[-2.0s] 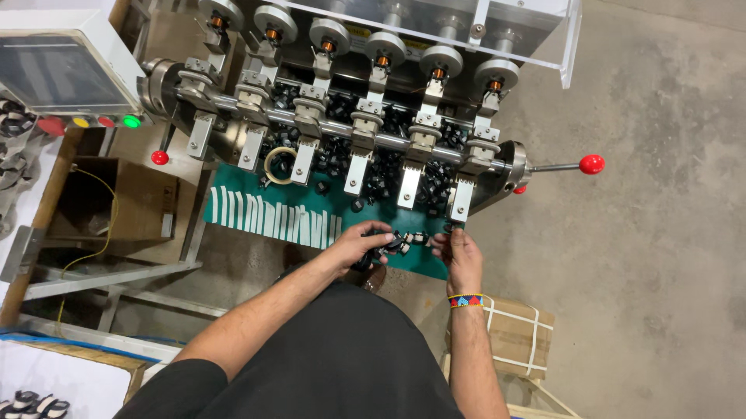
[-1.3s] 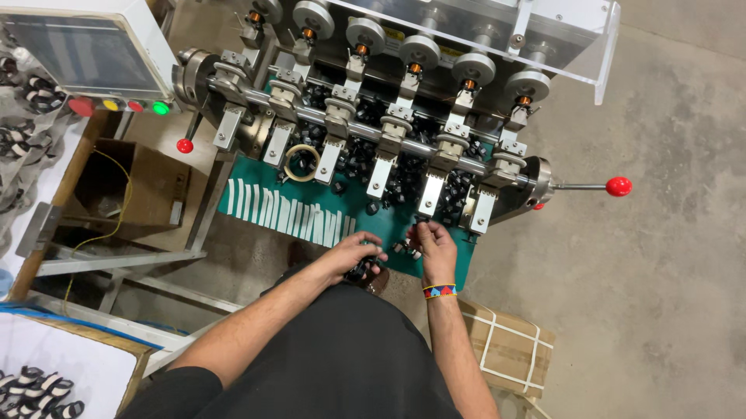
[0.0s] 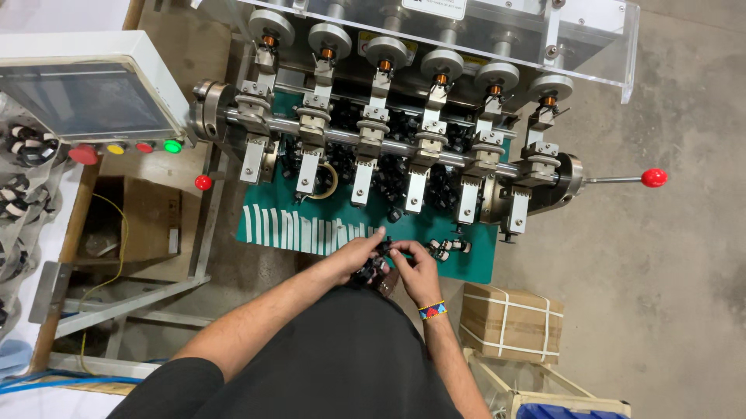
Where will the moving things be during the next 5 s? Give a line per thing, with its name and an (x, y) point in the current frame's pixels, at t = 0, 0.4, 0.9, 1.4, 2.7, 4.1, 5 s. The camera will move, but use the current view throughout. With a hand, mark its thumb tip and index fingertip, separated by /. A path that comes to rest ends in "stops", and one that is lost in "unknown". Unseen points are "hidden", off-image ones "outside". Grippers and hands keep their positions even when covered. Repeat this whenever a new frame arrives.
black plastic bobbin: (386, 248) (395, 240) (409, 216) stops
black plastic bobbin: hidden hidden hidden (367, 231) (357, 209) stops
black plastic bobbin: hidden hidden hidden hidden (309, 222) (304, 198) (304, 198)
black plastic bobbin: hidden hidden hidden hidden hidden (258, 214) (253, 191)
left hand: (384, 231)/(390, 257) (385, 235)/(388, 252) (362, 242)/(364, 232) (363, 239)/(365, 223) (310, 233)/(310, 210) (257, 205)/(264, 221) (258, 225)/(266, 227)
right hand: (394, 251)/(393, 247) (395, 248)/(395, 239) (410, 220)/(405, 219) (386, 236)/(377, 233) (328, 228)/(324, 227) (280, 220)/(283, 216) (274, 195)/(272, 198)

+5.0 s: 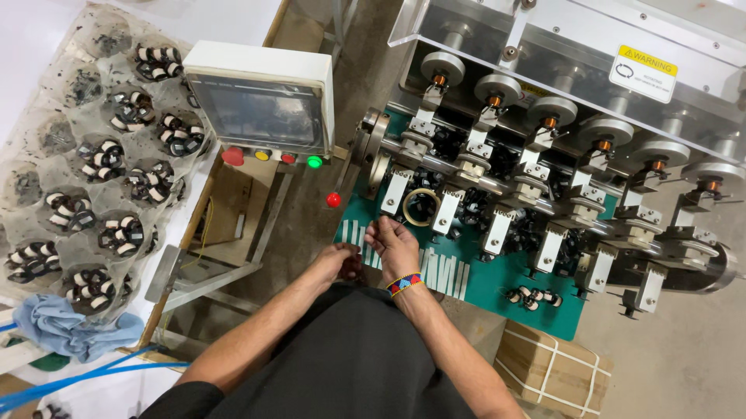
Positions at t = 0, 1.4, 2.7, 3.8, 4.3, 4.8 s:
left hand: (359, 243)/(364, 245) (365, 254)/(370, 259) (375, 289)/(366, 297) (392, 337)/(381, 337) (385, 344)/(376, 343) (377, 348)/(367, 351)
right hand: (387, 220)/(381, 221) (388, 217)/(382, 219) (539, 300)/(543, 280) (499, 296)/(511, 275) (506, 300)/(518, 274) (513, 295)/(517, 276)

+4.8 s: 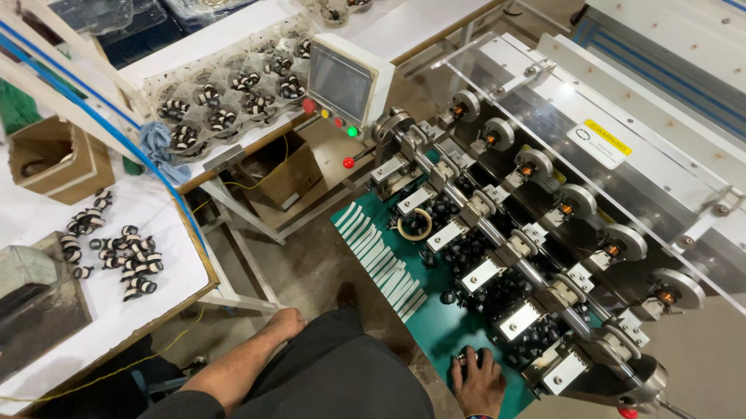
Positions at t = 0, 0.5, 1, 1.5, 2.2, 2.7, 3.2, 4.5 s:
bunch of black coils wrapped in white tape: (470, 361) (466, 352) (471, 342) (409, 305) (280, 45) (290, 39) (298, 34) (298, 34)
left hand: (312, 320)/(305, 320) (307, 321)/(299, 321) (306, 307)/(300, 304) (290, 261)/(285, 263) (266, 215)/(264, 225) unknown
right hand: (457, 362)/(470, 347) (452, 357)/(466, 339) (457, 344)/(468, 328) (400, 307)/(403, 305) (277, 52)/(286, 48) (297, 48)/(311, 36) (264, 55)/(271, 36) (409, 239)/(414, 231)

